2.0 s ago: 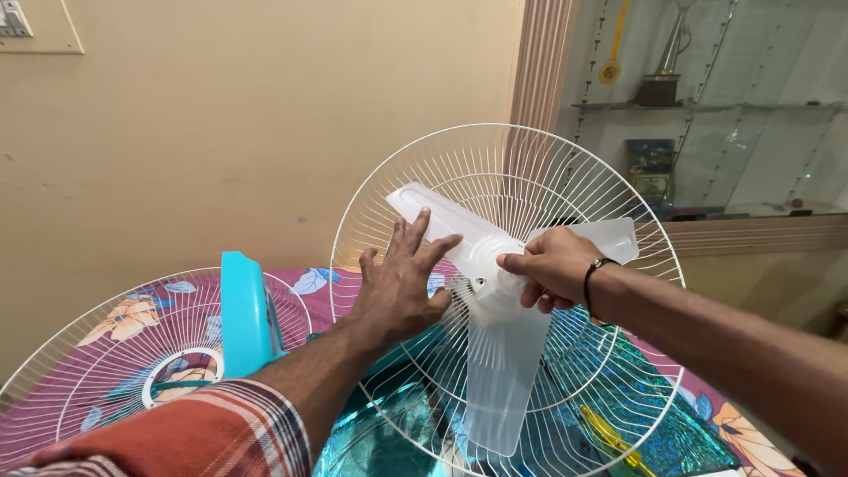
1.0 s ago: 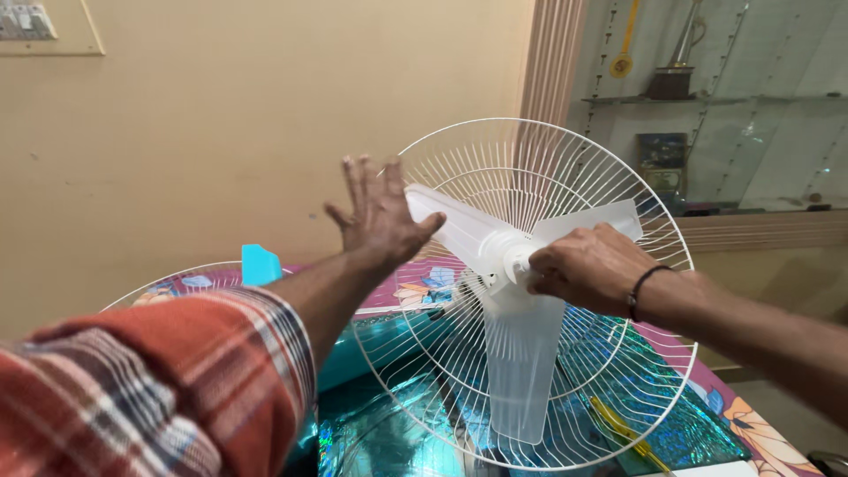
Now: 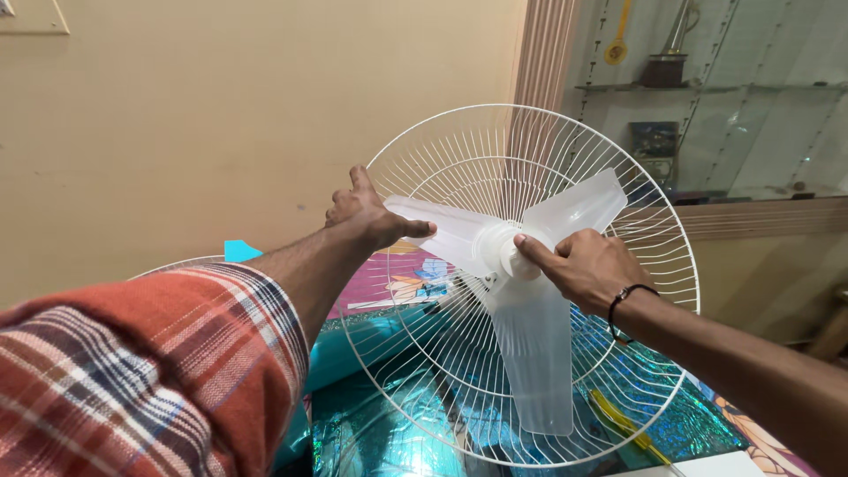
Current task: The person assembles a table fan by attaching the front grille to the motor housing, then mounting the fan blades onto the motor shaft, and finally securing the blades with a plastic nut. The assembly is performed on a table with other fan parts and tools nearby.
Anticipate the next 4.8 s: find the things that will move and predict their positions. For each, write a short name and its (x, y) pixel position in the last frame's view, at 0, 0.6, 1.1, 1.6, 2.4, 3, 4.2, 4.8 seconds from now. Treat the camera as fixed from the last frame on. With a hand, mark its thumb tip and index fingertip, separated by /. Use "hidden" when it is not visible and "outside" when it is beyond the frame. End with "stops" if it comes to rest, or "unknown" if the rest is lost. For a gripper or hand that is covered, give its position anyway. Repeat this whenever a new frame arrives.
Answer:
left hand: (432, 230)/(354, 172) (434, 235)/(355, 176) (435, 238)/(355, 176) (433, 241)/(355, 175) (487, 250)/(478, 230) (484, 254)/(475, 232) (467, 267)/(474, 235) (467, 269)/(474, 237)
right hand: (517, 243)/(564, 292) (516, 259)/(541, 255) (525, 275)/(521, 252) (525, 274)/(519, 248) (541, 269)/(555, 248) (517, 234)/(529, 276) (545, 265)/(558, 269) (508, 235)/(533, 264)

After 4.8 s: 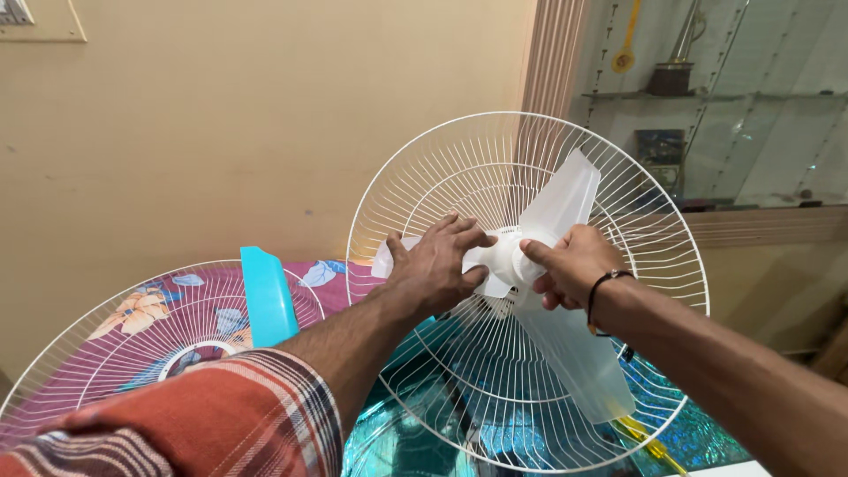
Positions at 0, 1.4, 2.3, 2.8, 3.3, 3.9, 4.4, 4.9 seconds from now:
left hand: (482, 277)/(488, 245) (500, 255)/(488, 244) (500, 262)/(485, 250) (494, 269)/(484, 247) (490, 260)/(477, 218) (505, 252)/(486, 238) stops
right hand: (523, 243)/(548, 271) (574, 241)/(577, 259) (530, 260)/(540, 261) (554, 276)/(523, 262) (607, 229)/(601, 243) (533, 249)/(536, 287) (527, 260)/(555, 284) (537, 276)/(538, 247)

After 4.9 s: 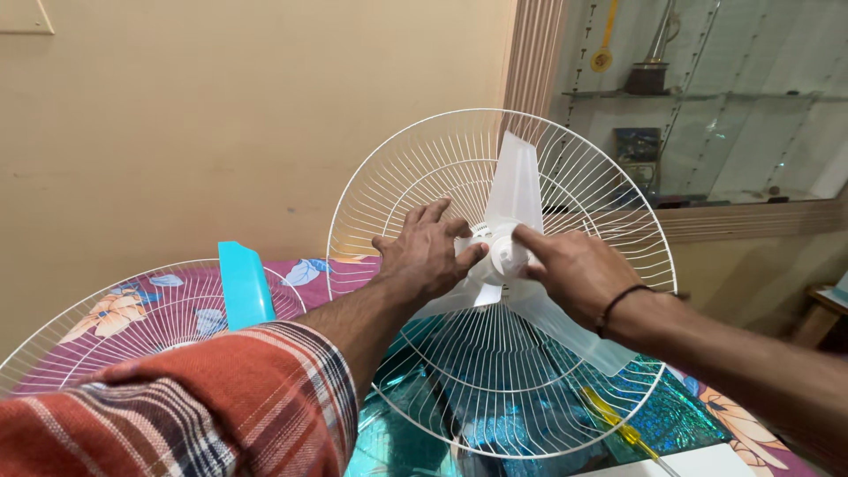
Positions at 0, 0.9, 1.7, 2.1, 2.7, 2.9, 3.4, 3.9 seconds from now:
right hand: (516, 269)/(517, 241) (509, 247)/(515, 259) (507, 260)/(522, 249) (517, 264)/(511, 251) (547, 230)/(535, 261) (522, 231)/(509, 256) (502, 237)/(521, 266) (507, 267)/(503, 245)

